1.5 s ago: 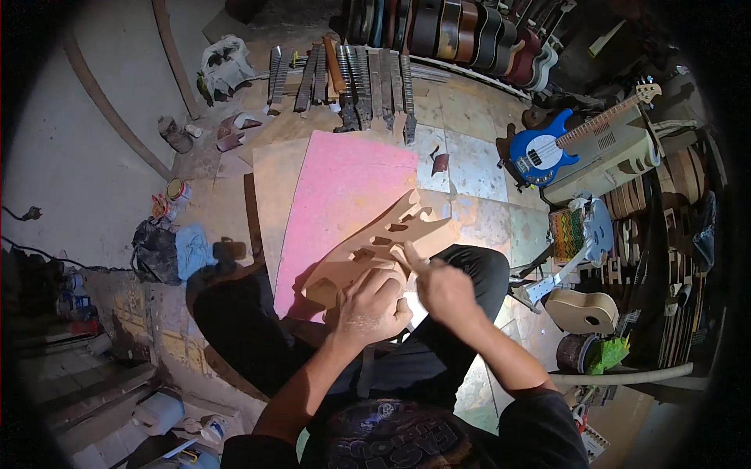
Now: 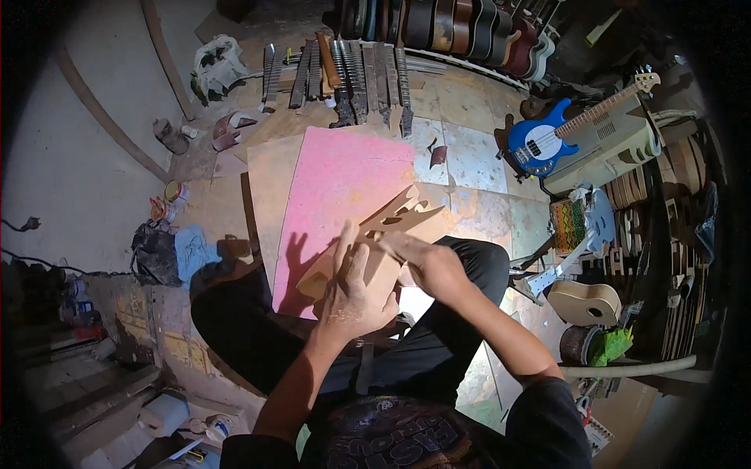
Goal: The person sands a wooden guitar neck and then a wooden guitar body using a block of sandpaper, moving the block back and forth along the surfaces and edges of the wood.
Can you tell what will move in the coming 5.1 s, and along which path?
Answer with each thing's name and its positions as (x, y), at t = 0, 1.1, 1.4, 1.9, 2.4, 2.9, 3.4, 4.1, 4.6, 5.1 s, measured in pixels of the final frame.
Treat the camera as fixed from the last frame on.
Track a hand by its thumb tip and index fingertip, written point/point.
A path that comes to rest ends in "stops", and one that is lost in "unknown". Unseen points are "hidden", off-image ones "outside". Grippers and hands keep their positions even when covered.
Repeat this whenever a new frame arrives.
unfinished wooden guitar body: (375, 246) (371, 240) (368, 224) (367, 208) (356, 200) (359, 201) (361, 204) (339, 175) (337, 202) (340, 209)
hand-held sandpaper block: (390, 246) (420, 207) (435, 192) (426, 213) (426, 212) (427, 210) (422, 210) (428, 207) (437, 219) (427, 219)
left hand: (386, 286)/(374, 243) (364, 266)/(362, 251) (350, 251)/(347, 237) (339, 241)/(329, 211) (334, 218)/(338, 201) (333, 215)/(337, 196) (376, 213)/(349, 184) (346, 159)/(322, 148) (352, 207)/(324, 170) (355, 208)/(327, 183)
right hand: (410, 262)/(385, 240) (417, 237)/(409, 202) (437, 203)/(438, 168) (434, 228)/(432, 210) (426, 220)/(424, 208) (425, 217)/(421, 209) (423, 216)/(419, 206) (427, 216)/(426, 209) (435, 214)/(429, 211) (418, 215)/(413, 215)

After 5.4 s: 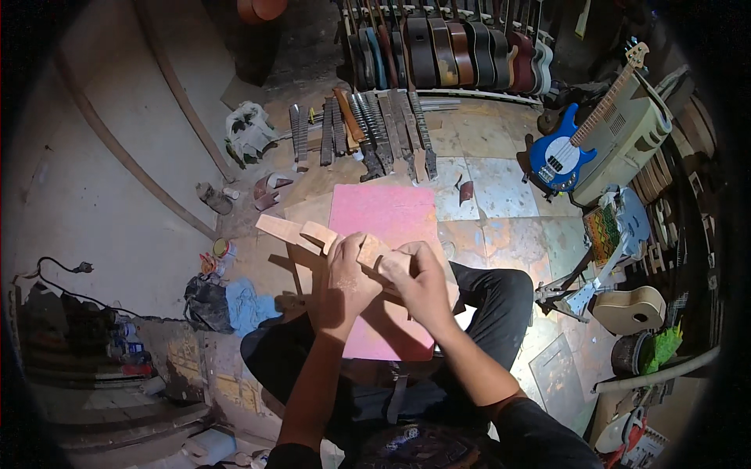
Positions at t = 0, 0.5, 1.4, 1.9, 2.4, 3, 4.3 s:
hand-held sandpaper block: (395, 265) (396, 240) (386, 250) (397, 242) (388, 257) (416, 235) (415, 244)
left hand: (383, 263)/(364, 239) (386, 258)/(376, 238) (377, 255)/(369, 241) (389, 258)/(375, 240) (392, 255)/(381, 239) (405, 252)/(396, 235) (414, 258)/(397, 237)
right hand: (385, 263)/(394, 259) (377, 243)/(390, 242) (374, 250)/(388, 247) (378, 244)/(396, 244) (377, 249)/(400, 245) (399, 231)/(415, 234) (395, 239)/(412, 246)

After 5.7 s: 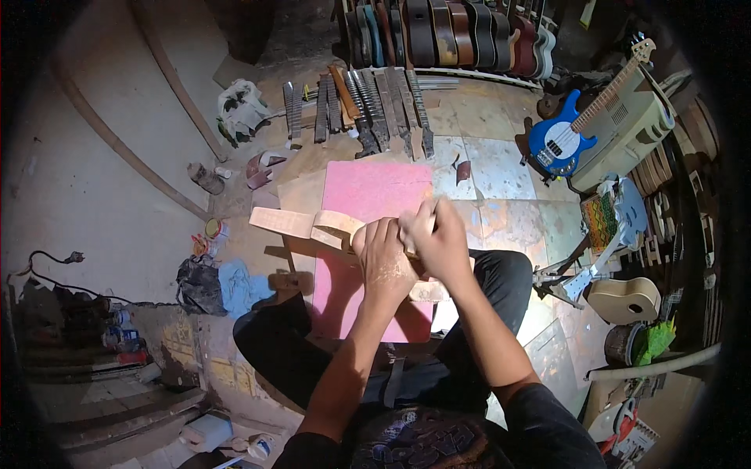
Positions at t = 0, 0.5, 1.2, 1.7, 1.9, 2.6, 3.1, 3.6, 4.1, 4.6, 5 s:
unfinished wooden guitar body: (358, 239) (366, 249) (369, 273) (368, 277) (366, 280) (373, 273) (369, 275) stops
hand-held sandpaper block: (420, 222) (443, 245) (399, 274) (387, 271) (392, 270) (407, 281) (396, 279) (391, 266) (396, 276) (396, 285) (392, 272)
left hand: (421, 247)/(405, 224) (404, 271)/(382, 229) (390, 270)/(374, 259) (383, 269)/(370, 261) (383, 271)/(370, 263) (393, 271)/(374, 259) (392, 269)/(375, 257) (399, 269)/(383, 257) stops
right hand: (405, 215)/(421, 220) (443, 234)/(435, 240) (407, 295)/(397, 252) (411, 299)/(394, 255) (409, 293)/(393, 245) (422, 294)/(407, 264) (410, 302)/(395, 268) (413, 299)/(392, 264) (416, 295)/(392, 262) (415, 301)/(391, 270) (412, 289)/(386, 257)

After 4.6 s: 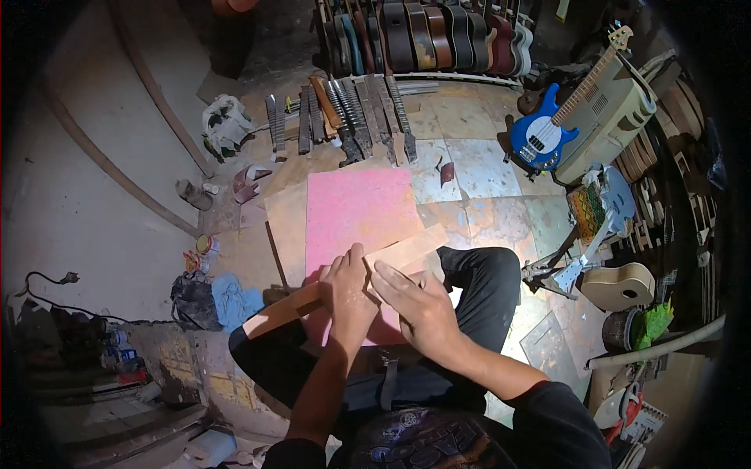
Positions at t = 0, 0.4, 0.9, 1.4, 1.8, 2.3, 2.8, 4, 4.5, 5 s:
hand-held sandpaper block: (380, 287) (376, 276) (374, 282) (373, 274) (377, 273) (384, 267) (427, 231) (422, 232) (434, 232) (419, 240)
left hand: (382, 271)/(364, 259) (380, 269)/(366, 262) (372, 270)/(356, 267) (370, 271)/(359, 261) (369, 267)/(355, 254) (370, 275)/(345, 261) (384, 274)/(353, 255) (384, 274)/(352, 260) (391, 275)/(356, 260) (384, 275)/(352, 266)
right hand: (401, 302)/(373, 273) (396, 291)/(368, 261) (392, 293)/(369, 264) (390, 299)/(362, 269) (394, 284)/(372, 254) (393, 284)/(371, 256) (426, 253)/(413, 226) (420, 254)/(407, 228) (438, 241)/(430, 216) (420, 255)/(408, 235)

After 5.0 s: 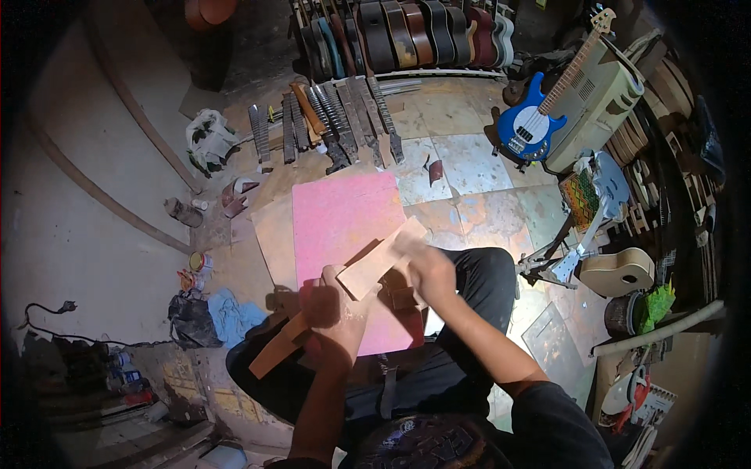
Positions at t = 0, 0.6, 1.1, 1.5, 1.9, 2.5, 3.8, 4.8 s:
unfinished wooden guitar body: (347, 295) (347, 292) (345, 293) (351, 301) (354, 302) (347, 316) (348, 313) (353, 301)
hand-held sandpaper block: (407, 247) (415, 236) (399, 253) (414, 245) (389, 274) (391, 308) (389, 337) (393, 274)
left hand: (373, 286)/(339, 280) (371, 283)/(338, 275) (369, 284)/(338, 275) (382, 298)/(347, 281) (375, 312)/(359, 294) (373, 327)/(356, 291) (387, 323)/(361, 286) (375, 298)/(337, 262)
right hand: (409, 262)/(395, 243) (413, 261)/(401, 237) (412, 269)/(399, 245) (412, 272)/(396, 248) (410, 282)/(388, 264) (416, 328)/(382, 312) (413, 341)/(375, 334) (418, 282)/(394, 261)

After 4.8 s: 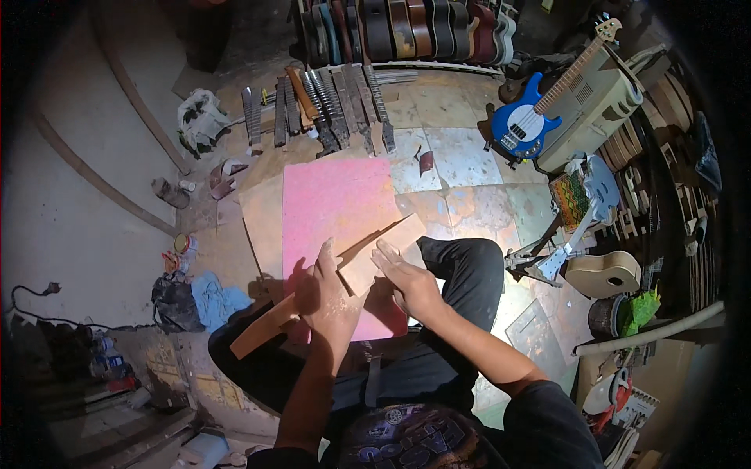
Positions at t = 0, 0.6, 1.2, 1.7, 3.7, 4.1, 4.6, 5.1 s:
unfinished wooden guitar body: (343, 284) (338, 270) (330, 266) (326, 251) (330, 257) (313, 255) (298, 258) (297, 258)
hand-held sandpaper block: (384, 258) (372, 253) (353, 251) (348, 222) (392, 196) (389, 193) (374, 246) (365, 250)
left hand: (365, 281)/(328, 243) (353, 262)/(314, 227) (342, 253)/(309, 227) (332, 235)/(291, 208) (353, 255)/(313, 223) (326, 252)/(292, 218) (258, 240)/(247, 233) (308, 241)/(246, 233)
right hand: (409, 269)/(386, 245) (380, 277)/(367, 234) (366, 273)/(347, 236) (345, 259)/(345, 211) (392, 233)/(377, 206) (385, 200)/(384, 186) (359, 244)/(364, 239) (352, 245)/(357, 239)

